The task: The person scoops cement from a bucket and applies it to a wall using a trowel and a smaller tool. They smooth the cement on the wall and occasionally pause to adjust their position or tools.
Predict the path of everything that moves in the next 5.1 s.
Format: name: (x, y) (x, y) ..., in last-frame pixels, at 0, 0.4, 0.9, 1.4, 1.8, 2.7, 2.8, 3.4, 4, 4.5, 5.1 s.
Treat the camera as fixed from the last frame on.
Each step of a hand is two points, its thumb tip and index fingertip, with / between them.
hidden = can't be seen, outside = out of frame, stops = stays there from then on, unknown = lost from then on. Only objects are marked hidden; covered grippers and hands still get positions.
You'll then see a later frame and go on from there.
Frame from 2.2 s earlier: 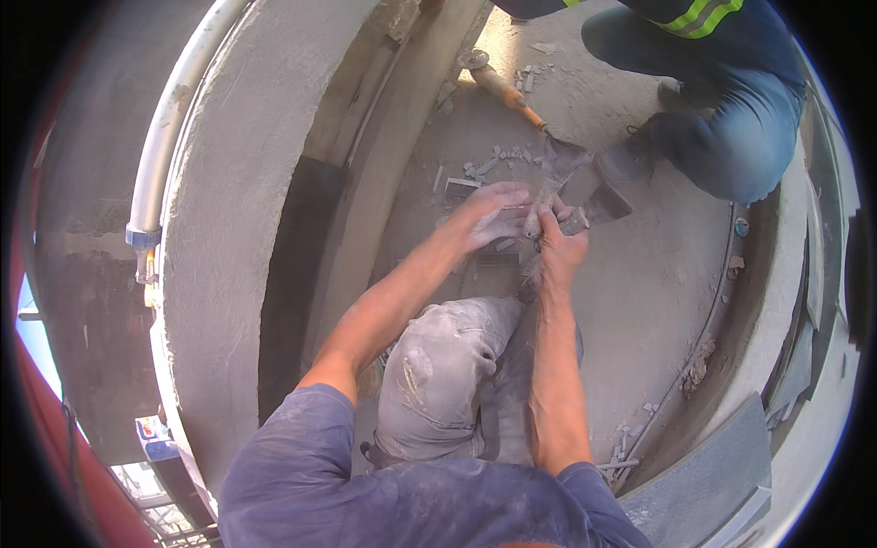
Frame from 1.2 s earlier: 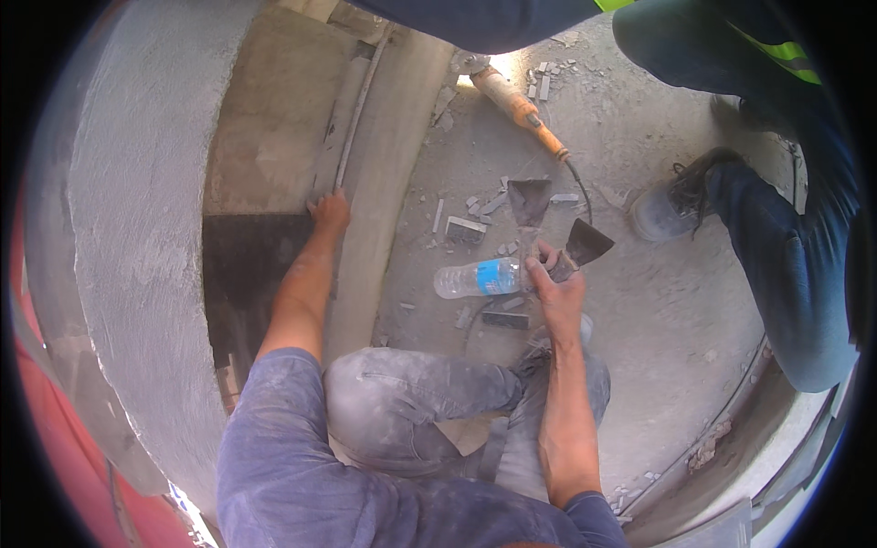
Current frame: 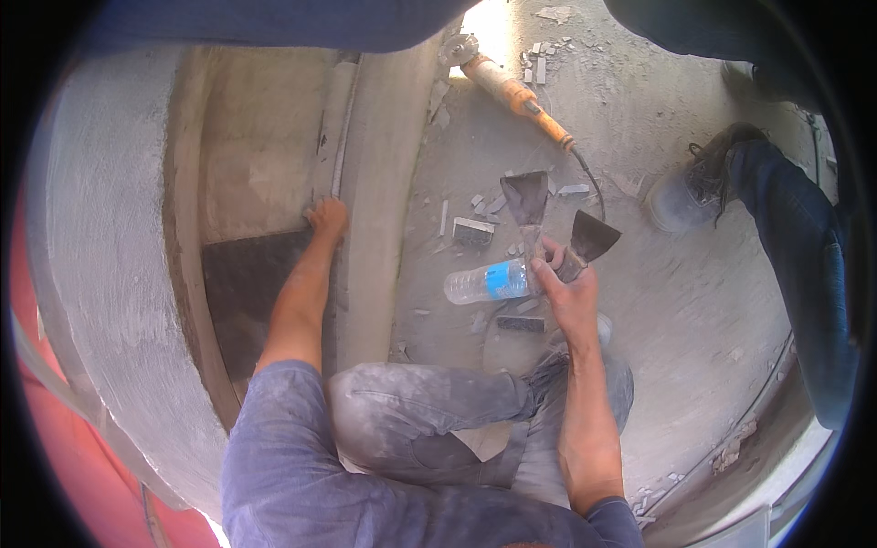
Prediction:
mortar-smeared wide putty knife: (529, 223) (529, 222) (525, 228) (521, 230) (507, 231) (358, 358) (352, 361) (344, 395) (350, 375) (321, 392) (326, 396)
smaller dark putty knife: (581, 253) (582, 253) (576, 256) (574, 253) (565, 254) (475, 333) (430, 367) (200, 478) (150, 450) (416, 349) (302, 318)
left hand: (337, 215)/(336, 208) (338, 221)/(335, 212) (341, 228)/(337, 215) (345, 228)/(339, 209) (415, 252)/(412, 235) (354, 370)/(364, 363) (354, 378)/(363, 370) (339, 411)/(344, 389) (340, 396)/(341, 380) (322, 410)/(323, 400) (318, 412)/(319, 405)
right hand: (538, 263)/(541, 244) (536, 263)/(542, 241) (532, 266)/(537, 246) (532, 268)/(536, 247) (516, 270)/(519, 253) (458, 352)/(470, 338) (427, 398)/(437, 364) (183, 472)/(183, 466) (143, 466)/(143, 447) (429, 369)/(423, 343) (318, 324)/(303, 311)

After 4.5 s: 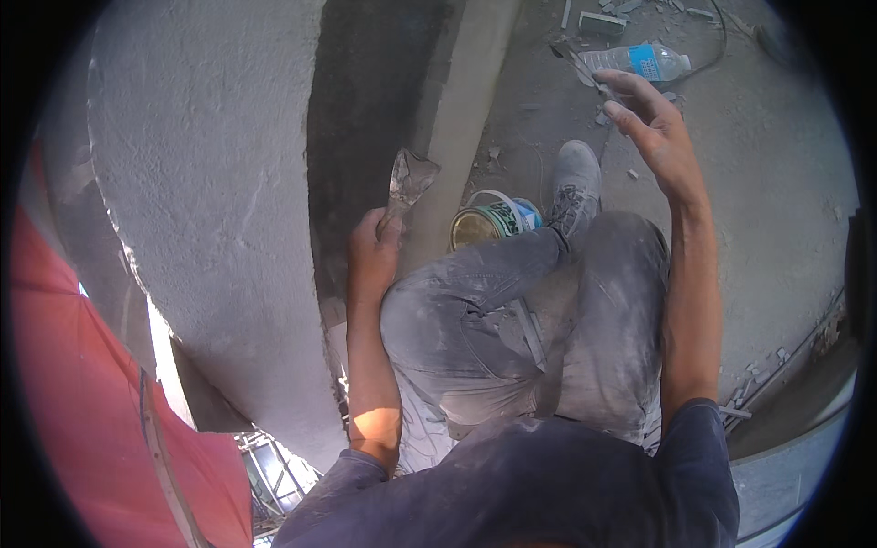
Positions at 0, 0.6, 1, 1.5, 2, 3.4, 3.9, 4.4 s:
mortar-smeared wide putty knife: (400, 200) (401, 214) (397, 210) (398, 214) (401, 215) (385, 188) (435, 146) (492, 163)
smaller dark putty knife: (592, 77) (386, 90) (339, 29) (277, 20) (281, 24) (330, 43) (466, 103) (609, 101)
left hand: (400, 224)/(399, 216) (390, 236)/(389, 231) (389, 229)/(382, 221) (389, 233)/(382, 227) (389, 234)/(382, 230) (375, 208)/(381, 206) (440, 170)/(439, 152) (499, 183)/(501, 164)
right hand: (611, 102)/(599, 72) (407, 101)/(389, 80) (368, 40)/(349, 22) (309, 23)/(276, 21) (312, 35)/(280, 26) (347, 58)/(314, 50) (509, 104)/(468, 100) (646, 116)/(611, 99)

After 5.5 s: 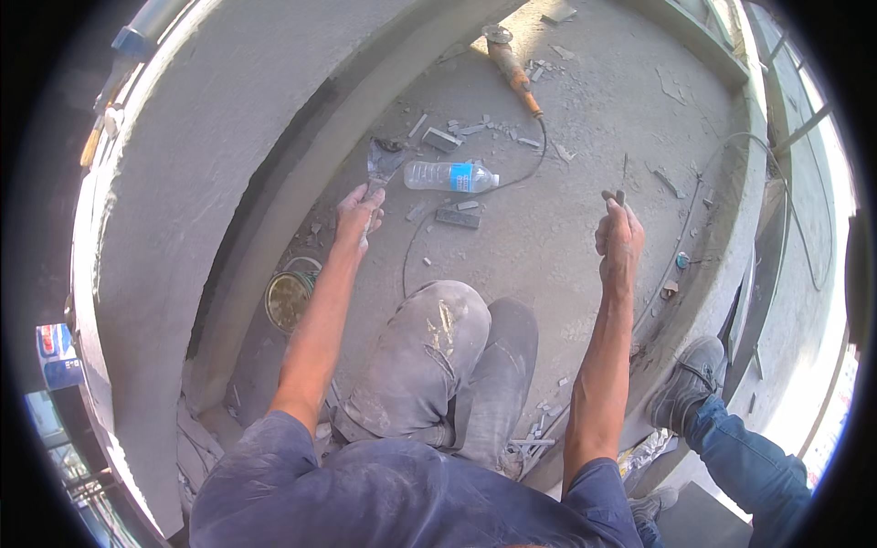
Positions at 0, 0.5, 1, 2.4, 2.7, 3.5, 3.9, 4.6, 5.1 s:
mortar-smeared wide putty knife: (378, 175) (421, 92) (424, 89) hidden hidden hidden hidden hidden hidden
smaller dark putty knife: (621, 192) (689, 152) (606, 88) (336, 55) (341, 47) (369, 8) (337, 46) (334, 52) (337, 45)
left hand: (383, 191)/(372, 184) (428, 107)/(422, 108) (427, 97)/(421, 105) unknown
right hand: (611, 199)/(600, 205) (677, 155)/(675, 169) (602, 100)/(606, 111) (345, 65)/(350, 63) (359, 67)/(363, 65) (386, 44)/(378, 44) (354, 69)/(354, 69) (352, 73)/(356, 69) (359, 69)/(361, 68)

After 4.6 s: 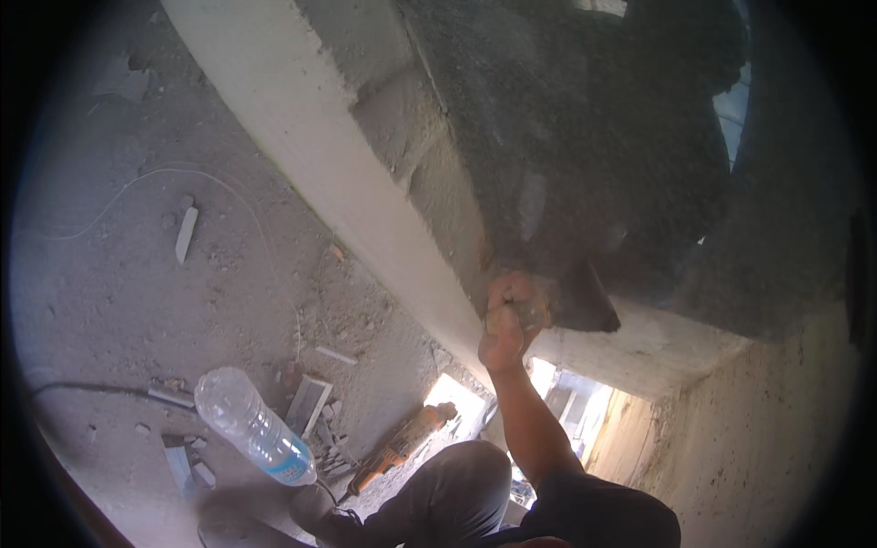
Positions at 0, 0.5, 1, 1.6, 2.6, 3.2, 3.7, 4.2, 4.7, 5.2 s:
mortar-smeared wide putty knife: hidden hidden hidden (237, 404) (246, 388) (239, 385) (241, 385) (244, 391) (268, 381) (268, 381)
smaller dark putty knife: (559, 301) (570, 319) (573, 261) (362, 411) (528, 166) (523, 161) (547, 199) (338, 389) (547, 219) (532, 178)
left hand: (248, 450)/(229, 441) (241, 445)/(222, 435) (109, 482)/(91, 443) (243, 445)/(219, 405) (238, 423)/(216, 383) (233, 422)/(210, 381) (235, 422)/(213, 379) (241, 425)/(221, 382) (251, 419)/(235, 379) (251, 419)/(233, 379)
right hand: (500, 312)/(494, 305) (497, 319)/(489, 309) (537, 281)/(532, 257) (399, 443)/(407, 391) (548, 183)/(562, 151) (538, 172)/(555, 153) (545, 214)/(570, 199) (373, 420)/(388, 374) (560, 239)/(576, 210) (547, 198)/(558, 174)

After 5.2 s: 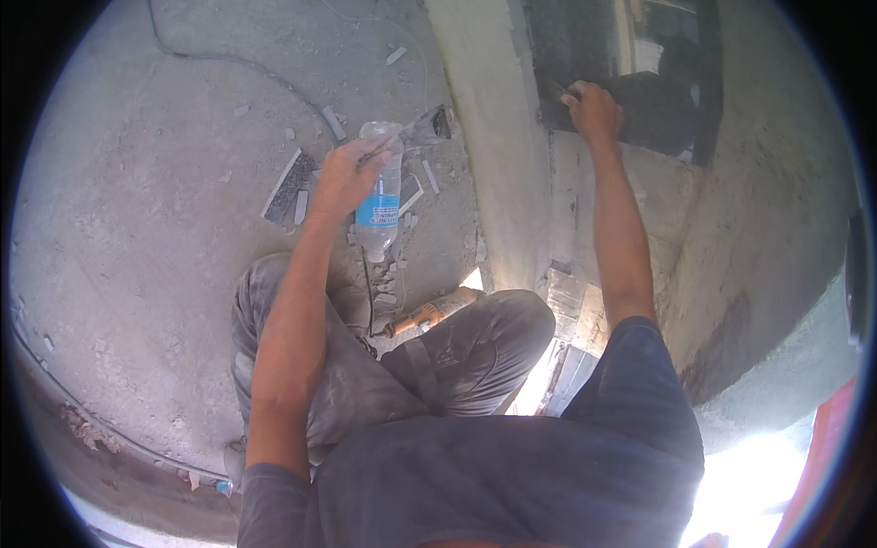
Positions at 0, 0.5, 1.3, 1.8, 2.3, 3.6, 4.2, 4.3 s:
smaller dark putty knife: (562, 90) (562, 87) (559, 82) (467, 130) (557, 98) (567, 83) (508, 126) (522, 113)
left hand: (385, 158)/(381, 136) (381, 155)/(375, 135) (381, 154)/(374, 135) (383, 155)/(379, 135) (377, 153)/(373, 135) (377, 157)/(373, 140) (391, 152)/(399, 138) (385, 145)/(393, 131)
right hand: (568, 98)/(574, 91) (564, 94)/(572, 94) (564, 89)/(577, 88) (485, 140)/(497, 130) (562, 106)/(571, 103) (569, 93)/(583, 97) (526, 123)/(524, 122) (543, 116)/(541, 113)

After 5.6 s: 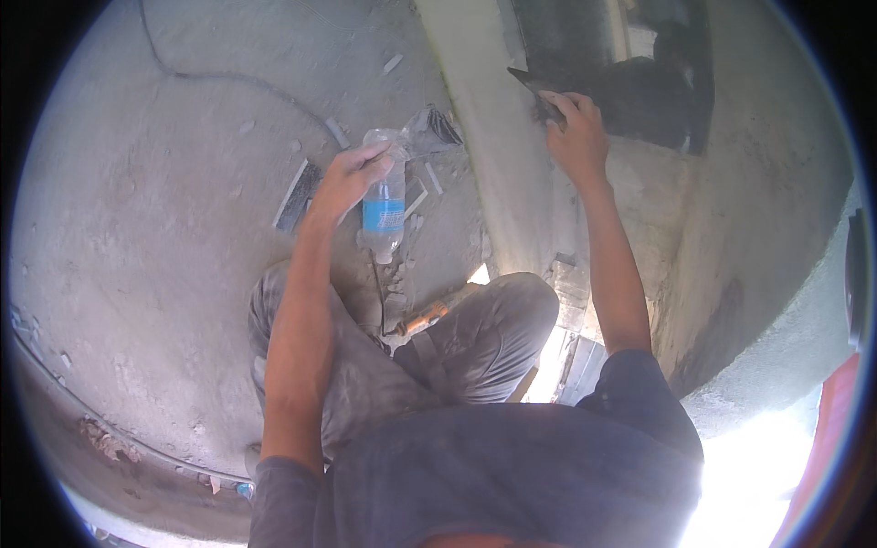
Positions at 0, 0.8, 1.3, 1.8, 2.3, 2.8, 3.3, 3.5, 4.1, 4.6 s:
mortar-smeared wide putty knife: (418, 138) (395, 122) (397, 124) (405, 135) stops
smaller dark putty knife: (537, 93) (466, 127) (547, 91) (559, 84) (554, 83) (561, 83) (553, 63) (542, 67) (549, 99) (483, 126)
left hand: (391, 162)/(386, 147) (376, 150)/(374, 134) (378, 151)/(375, 135) (382, 162)/(376, 145) (382, 161)/(374, 145) (381, 163)/(375, 148) (382, 162)/(377, 147) (382, 164)/(377, 148) (382, 164)/(378, 149) (392, 168)/(395, 140)
right hand: (553, 126)/(542, 102) (487, 144)/(484, 121) (555, 105)/(561, 90) (566, 90)/(570, 82) (564, 89)/(569, 85) (567, 93)/(577, 88) (548, 74)/(564, 72) (539, 76)/(553, 78) (538, 106)/(557, 110) (515, 136)/(502, 119)

